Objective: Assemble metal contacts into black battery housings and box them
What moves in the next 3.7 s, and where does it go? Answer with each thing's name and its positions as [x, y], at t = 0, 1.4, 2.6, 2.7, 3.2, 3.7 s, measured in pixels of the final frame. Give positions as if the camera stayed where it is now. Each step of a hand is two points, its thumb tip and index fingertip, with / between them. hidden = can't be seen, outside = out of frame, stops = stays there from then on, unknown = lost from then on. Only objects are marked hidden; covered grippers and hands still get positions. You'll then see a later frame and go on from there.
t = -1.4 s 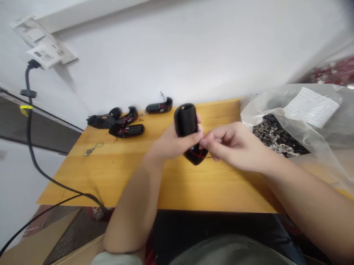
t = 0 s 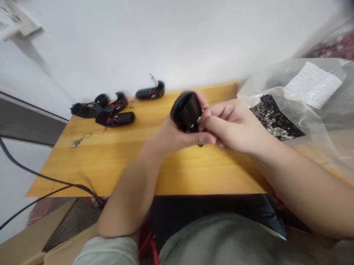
black battery housing with red wires: [187, 114] [202, 135] [199, 142] [198, 143] [184, 135] [186, 116]
left hand: [219, 151]/[203, 112] [215, 179]/[222, 116] [218, 183]/[218, 119] [218, 185]/[218, 122] [222, 173]/[208, 117] [193, 109]/[188, 110]
right hand: [202, 125]/[211, 141] [202, 134]/[205, 142] [195, 137]/[205, 151] [194, 137]/[202, 151] [188, 132]/[196, 147] [197, 114]/[189, 123]

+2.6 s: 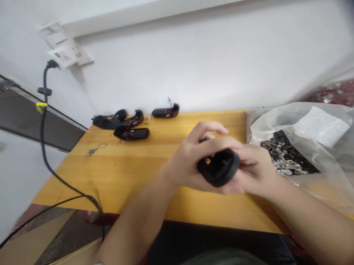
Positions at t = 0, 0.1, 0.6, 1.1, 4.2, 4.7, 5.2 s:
black battery housing with red wires: [218, 166] [218, 167] [205, 158] [203, 138] hidden hidden hidden
black battery housing with red wires: [132, 133] [132, 133] [132, 133] [132, 133] [130, 133] [158, 136] [204, 144]
left hand: [240, 212]/[241, 150] [240, 214]/[241, 153] [244, 202]/[231, 146] [211, 133]/[205, 132] [170, 127]/[166, 123] [171, 134]/[168, 133] unknown
right hand: [214, 161]/[223, 176] [214, 160]/[220, 176] [208, 155]/[214, 170] [218, 140]/[207, 145] unknown

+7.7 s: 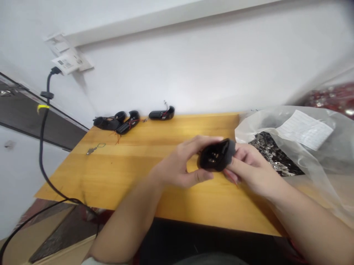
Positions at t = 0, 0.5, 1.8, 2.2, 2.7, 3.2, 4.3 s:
black battery housing with red wires: [216, 155] [191, 139] [184, 150] [185, 152] [186, 158] [186, 160] [186, 153]
yellow-handled needle-nose pliers: hidden [212, 155] [207, 181] [205, 180] [209, 180] [208, 183] [212, 178]
left hand: [216, 178]/[226, 142] [185, 138]/[196, 127] [176, 139]/[195, 150] [180, 139]/[199, 151] [182, 144]/[201, 158] [185, 144]/[194, 169] [188, 154]/[198, 150]
right hand: [215, 156]/[228, 173] [208, 164]/[213, 159] [218, 203]/[219, 198] [213, 202]/[215, 200] [203, 193]/[211, 200] [195, 192]/[218, 208] [209, 190]/[218, 198]

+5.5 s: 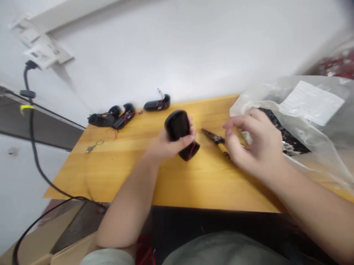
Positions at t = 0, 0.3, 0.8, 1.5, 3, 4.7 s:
black battery housing with red wires: [181, 135] [189, 138] [195, 141] [207, 156] [222, 163] [202, 140]
left hand: [196, 140]/[191, 126] [207, 147]/[201, 132] [194, 150]/[206, 129] [214, 193]/[225, 147] [225, 180]/[231, 149] unknown
right hand: [229, 132]/[223, 130] [202, 140]/[203, 160] [207, 147]/[206, 158] [212, 159]/[221, 167] [214, 163]/[228, 170] [200, 141]/[208, 156]

